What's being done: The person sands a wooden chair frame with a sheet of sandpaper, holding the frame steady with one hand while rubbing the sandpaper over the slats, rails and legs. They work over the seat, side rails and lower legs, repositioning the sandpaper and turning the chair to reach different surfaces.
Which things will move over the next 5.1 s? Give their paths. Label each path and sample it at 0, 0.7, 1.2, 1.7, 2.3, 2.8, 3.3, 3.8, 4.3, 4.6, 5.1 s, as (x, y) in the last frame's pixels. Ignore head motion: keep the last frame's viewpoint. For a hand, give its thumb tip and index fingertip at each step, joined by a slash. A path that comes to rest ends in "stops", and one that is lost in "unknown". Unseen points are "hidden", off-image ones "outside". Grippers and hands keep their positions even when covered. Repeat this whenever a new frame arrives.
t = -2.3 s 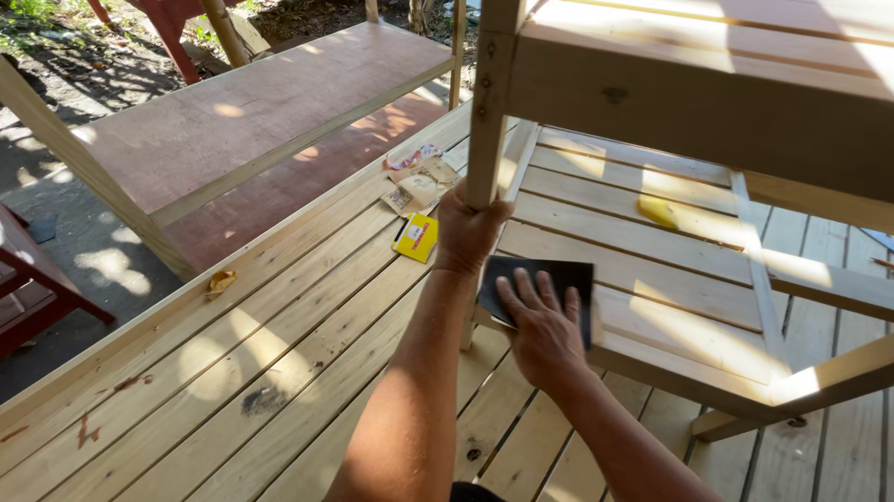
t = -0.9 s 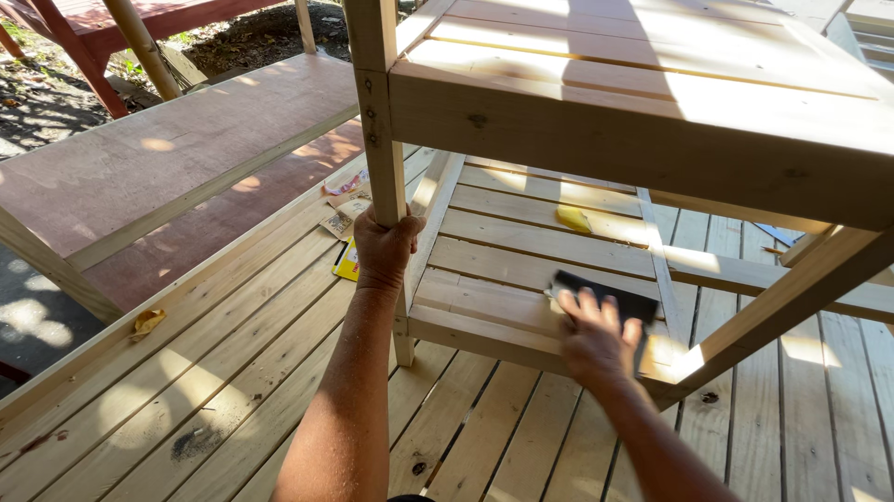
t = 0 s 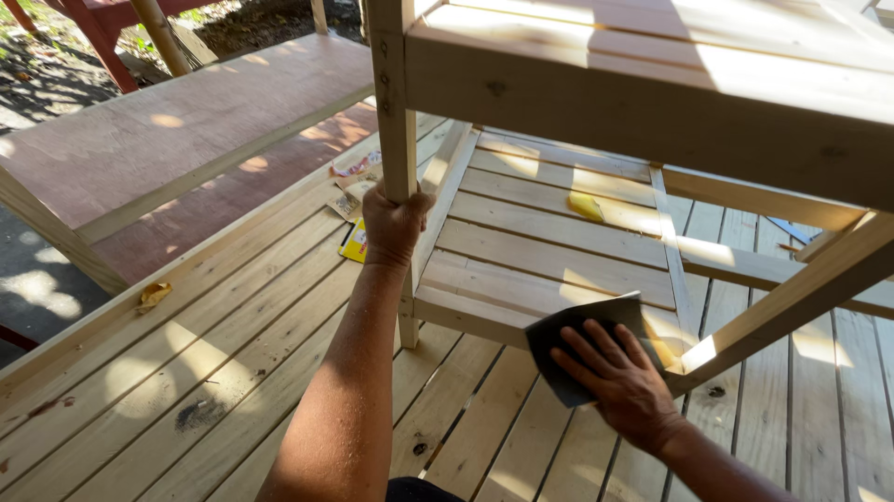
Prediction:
black sandpaper sheet: (594, 349) (559, 368) (586, 373) (605, 378) (598, 380) (655, 404) (667, 417) (619, 414) (621, 418) (622, 429) (621, 426)
left hand: (428, 194)/(420, 202) (430, 198)/(421, 203) (421, 185)/(407, 188) (485, 270)/(480, 233) (487, 270)/(477, 241) (483, 269)/(473, 239) (480, 270)/(471, 239) (482, 272)/(472, 242) stops
right hand: (580, 389)/(544, 343) (557, 385)/(518, 364) (584, 391)/(543, 370) (608, 397)/(561, 375) (597, 402)/(548, 376) (653, 413)/(606, 393) (664, 426)/(609, 404) (620, 425)/(622, 396) (619, 433)/(618, 404) (619, 447)/(619, 411) (614, 436)/(613, 406)

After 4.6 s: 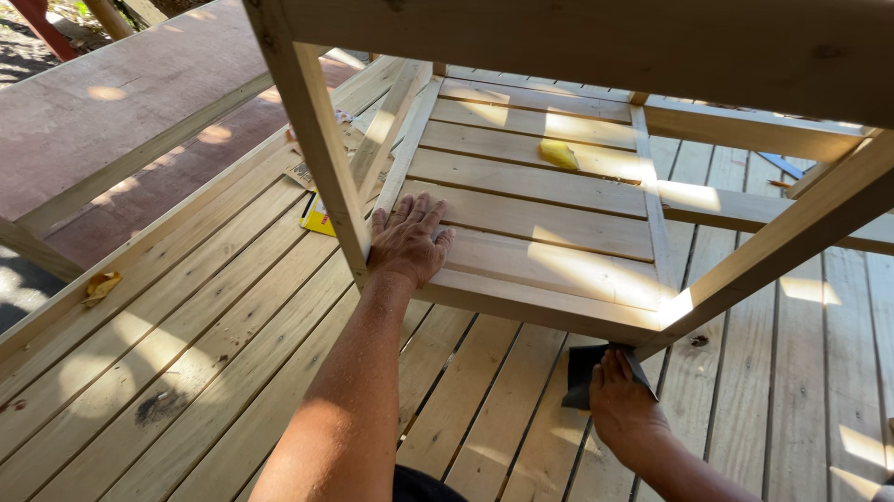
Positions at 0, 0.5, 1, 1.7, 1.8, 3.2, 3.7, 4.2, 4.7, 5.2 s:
black sandpaper sheet: (605, 375) (604, 372) (598, 361) (605, 370) (602, 368) (670, 367) (712, 338) (696, 336) (689, 342) (698, 319)
left hand: (452, 231)/(441, 201) (450, 231)/(438, 201) (451, 230)/(437, 198) (449, 231)/(436, 199) (447, 231)/(435, 198) (555, 241)/(534, 203) stops
right hand: (602, 393)/(602, 359) (597, 383)/(596, 354) (598, 379)/(602, 359) (600, 389)/(606, 384) (596, 387)/(601, 383) (674, 359)/(658, 382) (688, 338)/(710, 303) (658, 340)/(660, 297) (668, 336)/(650, 304) (665, 318)/(644, 285)

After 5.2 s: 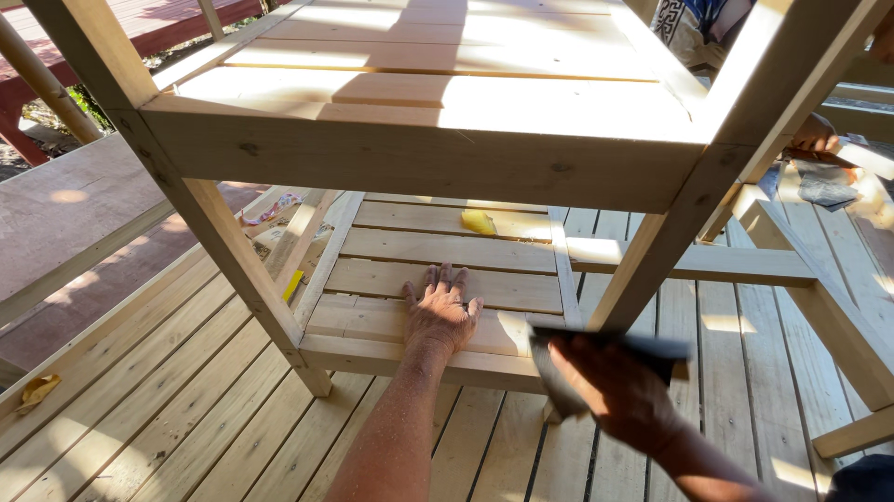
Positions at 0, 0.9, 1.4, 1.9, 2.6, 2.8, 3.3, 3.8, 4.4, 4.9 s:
black sandpaper sheet: (603, 367) (639, 306) (619, 362) (581, 414) (581, 422) (565, 422) (560, 426) (589, 431) (658, 417) (551, 422)
right hand: (578, 368)/(555, 340) (597, 330)/(581, 300) (603, 389)/(576, 355) (571, 428)/(535, 401) (574, 451)/(541, 408) (566, 439)/(527, 396) (558, 445)/(529, 407) (589, 450)/(544, 418) (646, 434)/(619, 393) (565, 374)/(560, 379)

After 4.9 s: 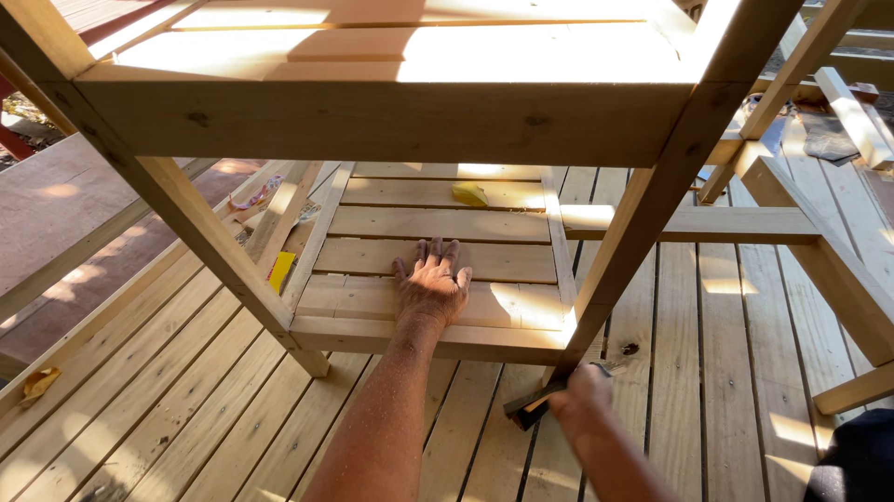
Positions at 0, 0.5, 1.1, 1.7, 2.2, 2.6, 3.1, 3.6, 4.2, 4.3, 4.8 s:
black sandpaper sheet: (555, 395) (582, 374) (599, 368) (481, 259) (481, 260) (408, 235) (499, 281) (516, 272) (515, 251) (514, 252) (525, 266)
left hand: (465, 271)/(451, 241) (468, 270)/(453, 241) (471, 268)/(458, 246) (468, 261)/(469, 244) (466, 251)/(463, 215) (436, 234)/(443, 234) (534, 291)/(545, 290) (548, 311)/(550, 312) (555, 296)/(553, 297) (554, 300)/(552, 302) (552, 311)/(548, 320)
right hand: (567, 347)/(562, 352) (594, 332)/(587, 340) (625, 350)/(622, 363) (516, 312)/(525, 306) (517, 262)/(515, 258) (622, 293)/(607, 277) (634, 213)/(582, 235) (627, 221)/(578, 242) (627, 224)/(580, 248) (625, 224)/(580, 249) (619, 224)/(584, 248)

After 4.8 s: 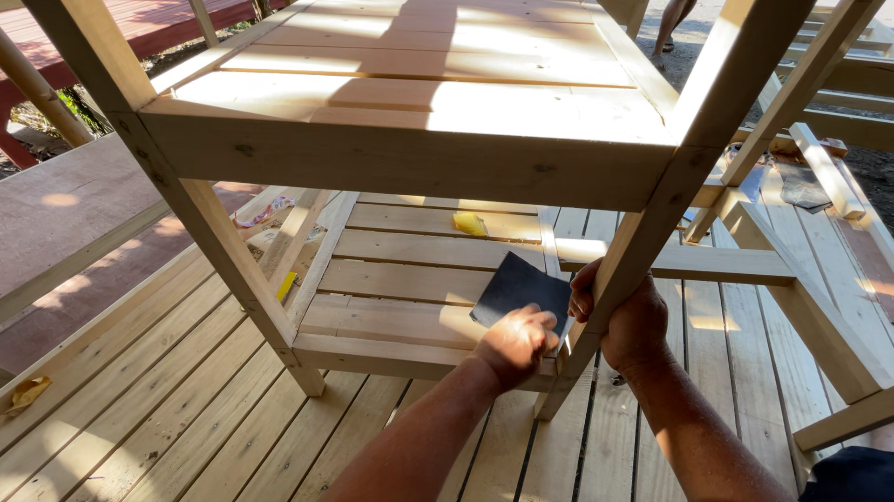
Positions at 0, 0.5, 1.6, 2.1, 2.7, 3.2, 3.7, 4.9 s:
black sandpaper sheet: (522, 297) (525, 301) (532, 297) (532, 298) (532, 283) (538, 284) (534, 294) (376, 283)
left hand: (547, 343)/(543, 351) (546, 345)/(545, 355) (565, 328)/(565, 326) (561, 327)/(563, 327) (560, 318)/(566, 312) (560, 338)/(565, 323) (558, 336)/(563, 338) (419, 299)/(421, 268)

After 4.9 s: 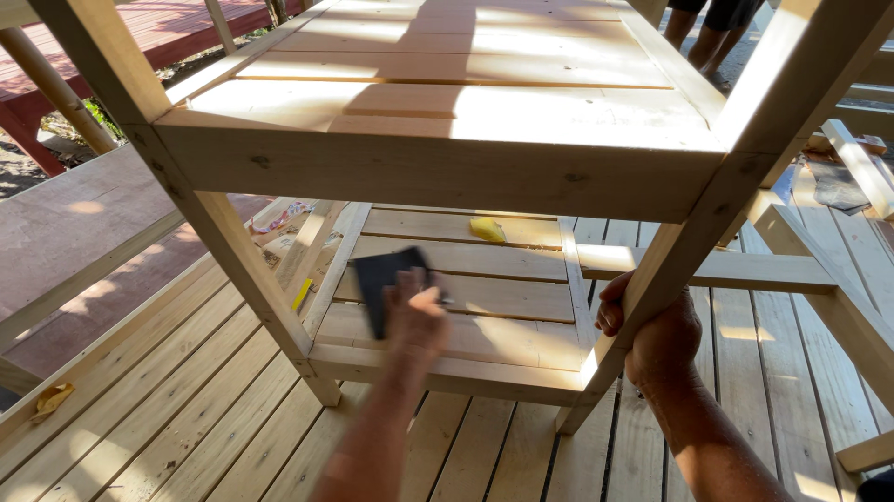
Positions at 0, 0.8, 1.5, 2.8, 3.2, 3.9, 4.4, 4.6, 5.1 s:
black sandpaper sheet: (391, 289) (518, 282) (540, 287) (544, 281) (379, 271) (395, 272) (428, 278) (364, 275) (443, 277)
left hand: (435, 305)/(436, 273) (538, 320)/(552, 313) (575, 320)/(583, 314) (558, 322)/(567, 327) (383, 306)/(399, 310) (402, 307)/(414, 310) (433, 307)/(440, 311) (377, 301)/(385, 303) (452, 299)/(459, 305)

